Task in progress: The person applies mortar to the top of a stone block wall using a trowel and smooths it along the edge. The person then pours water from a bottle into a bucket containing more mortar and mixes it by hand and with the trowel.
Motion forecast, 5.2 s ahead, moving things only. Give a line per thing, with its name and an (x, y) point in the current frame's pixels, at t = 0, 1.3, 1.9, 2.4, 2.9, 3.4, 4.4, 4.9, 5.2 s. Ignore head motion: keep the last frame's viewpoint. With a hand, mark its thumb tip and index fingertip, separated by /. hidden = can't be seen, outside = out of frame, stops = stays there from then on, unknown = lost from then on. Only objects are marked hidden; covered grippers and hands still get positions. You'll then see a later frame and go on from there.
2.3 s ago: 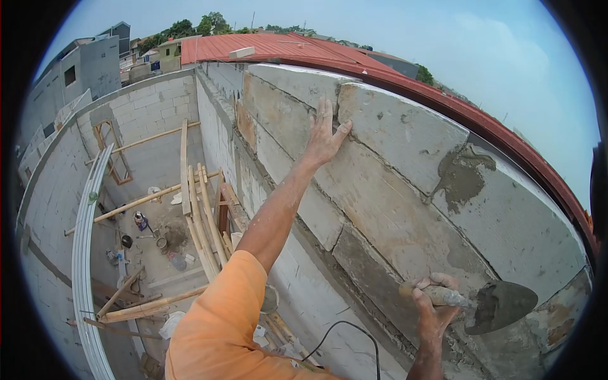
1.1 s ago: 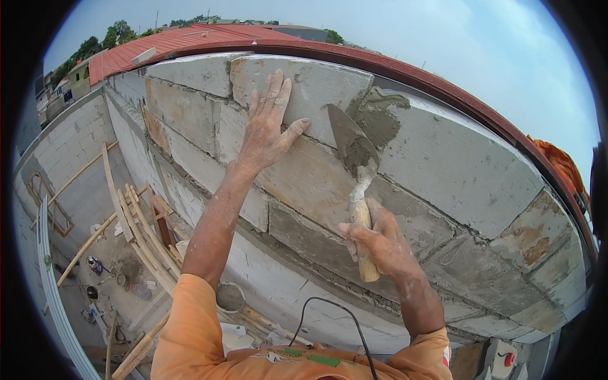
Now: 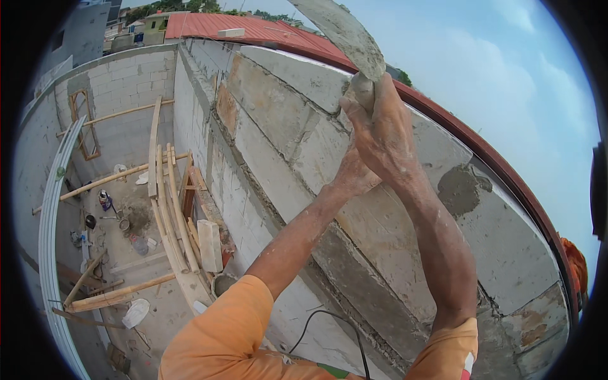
wooden-handled trowel: (366, 71) (318, 110) (459, 281) (504, 248) (511, 238) (507, 224) (456, 244) (464, 314) (408, 307)
left hand: (398, 179)/(375, 126) (390, 174)/(366, 118) (390, 170)/(366, 115) (408, 182)/(388, 123) (411, 186)/(389, 125) (413, 187)/(393, 126) (313, 233)/(303, 200) (256, 259)/(248, 238) (260, 272)/(251, 251)
right hand: (344, 106)/(364, 94) (325, 160)/(344, 140) (426, 297)/(430, 296) (500, 282)/(513, 260) (510, 279)/(522, 252) (511, 266)/(520, 238) (435, 270)/(431, 273) (437, 331)/(440, 330) (386, 335)/(399, 329)

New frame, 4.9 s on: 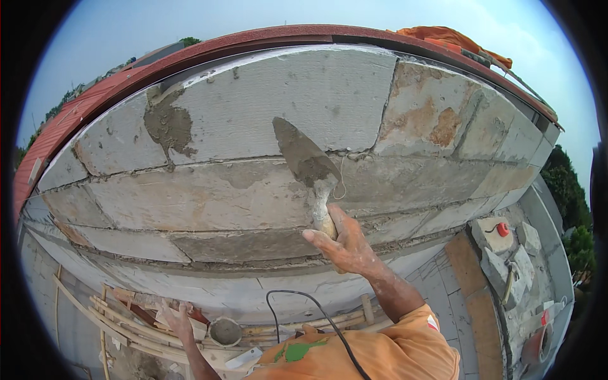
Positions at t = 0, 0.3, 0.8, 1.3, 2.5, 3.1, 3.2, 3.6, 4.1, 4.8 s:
wooden-handled trowel: (321, 190) (271, 232) (246, 305) (247, 319) (235, 329) (225, 330) (219, 320) (195, 279) (203, 200) (205, 188)
left hand: (180, 305)/(161, 299) (192, 310)/(172, 304) (264, 353)/(249, 353) (298, 359)/(285, 364) (296, 358)/(284, 363) (290, 358)/(281, 363) (282, 356)/(273, 359) (169, 341)/(155, 343) (109, 112)/(100, 86) (131, 101)/(127, 101)
right hand: (305, 232)/(317, 223) (280, 271)/(287, 254) (262, 313)/(257, 305) (253, 319)/(252, 318) (236, 324)/(234, 323) (240, 325)/(230, 320) (235, 318)/(224, 310) (225, 290)/(212, 264) (232, 234)/(232, 201) (229, 223)/(231, 195)

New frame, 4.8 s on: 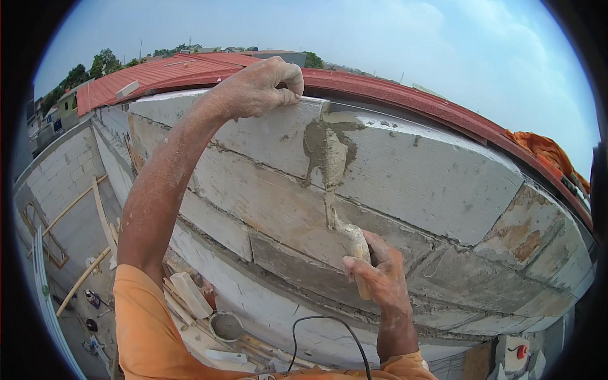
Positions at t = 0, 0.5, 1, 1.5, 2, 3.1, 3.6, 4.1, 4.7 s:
wooden-handled trowel: (333, 218) (339, 200) (331, 217) (333, 173) (324, 138) (268, 182) (367, 174) (349, 159) (398, 174)
thin guide string: (380, 113) (397, 115) (414, 96) (451, 83) (453, 84) hidden hidden hidden (434, 87)
left hand: (297, 99)/(291, 97) (312, 93)/(316, 77) (330, 77)/(323, 76) (325, 50)/(317, 46) (324, 50)/(314, 48) unknown
right hand: (344, 260)/(351, 235) (340, 248)/(341, 221) (337, 259)/(340, 232) (338, 202)/(313, 190) (324, 152)/(296, 143) (273, 228)/(273, 213) (385, 205)/(349, 198) (372, 178)/(338, 174) (417, 201)/(382, 189)

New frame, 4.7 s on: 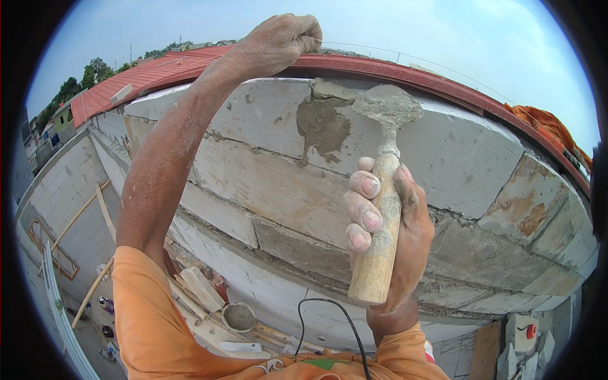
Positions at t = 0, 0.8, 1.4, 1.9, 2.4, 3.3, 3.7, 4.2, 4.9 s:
wooden-handled trowel: (389, 144) (396, 150) (318, 172) (395, 218) (363, 239) (273, 321) (254, 315) (247, 320) (248, 316)
thin guide string: (423, 60) (417, 75) hidden hidden hidden hidden hidden hidden hidden
left hand: (318, 42)/(311, 41) (323, 62)/(315, 59) (318, 59)/(313, 58) (319, 64)/(312, 62) (217, 75)/(220, 69) (278, 371)/(274, 371) (283, 375)/(277, 374) stops
right hand: (410, 171)/(373, 160) (416, 176)/(380, 160) (319, 207)/(315, 195) (387, 248)/(391, 228) (359, 266)/(371, 245) (279, 324)/(279, 319) (260, 316)/(259, 314) (254, 319)/(253, 318) (257, 317)/(252, 312)

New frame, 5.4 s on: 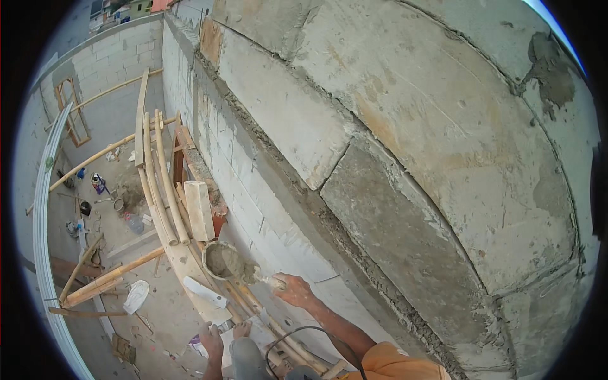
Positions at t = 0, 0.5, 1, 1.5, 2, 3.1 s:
wooden-handled trowel: (258, 277) (346, 280) (413, 281) (478, 252) (487, 175) outside
left hand: (215, 326)/(211, 324) (194, 225)/(194, 218) (232, 135)/(230, 126) (251, 115)/(248, 106) outside unknown
right hand: (275, 292)/(275, 276) (361, 305)/(362, 283) (434, 314)/(435, 286) (504, 289)/(498, 252) (524, 215)/(512, 193) outside

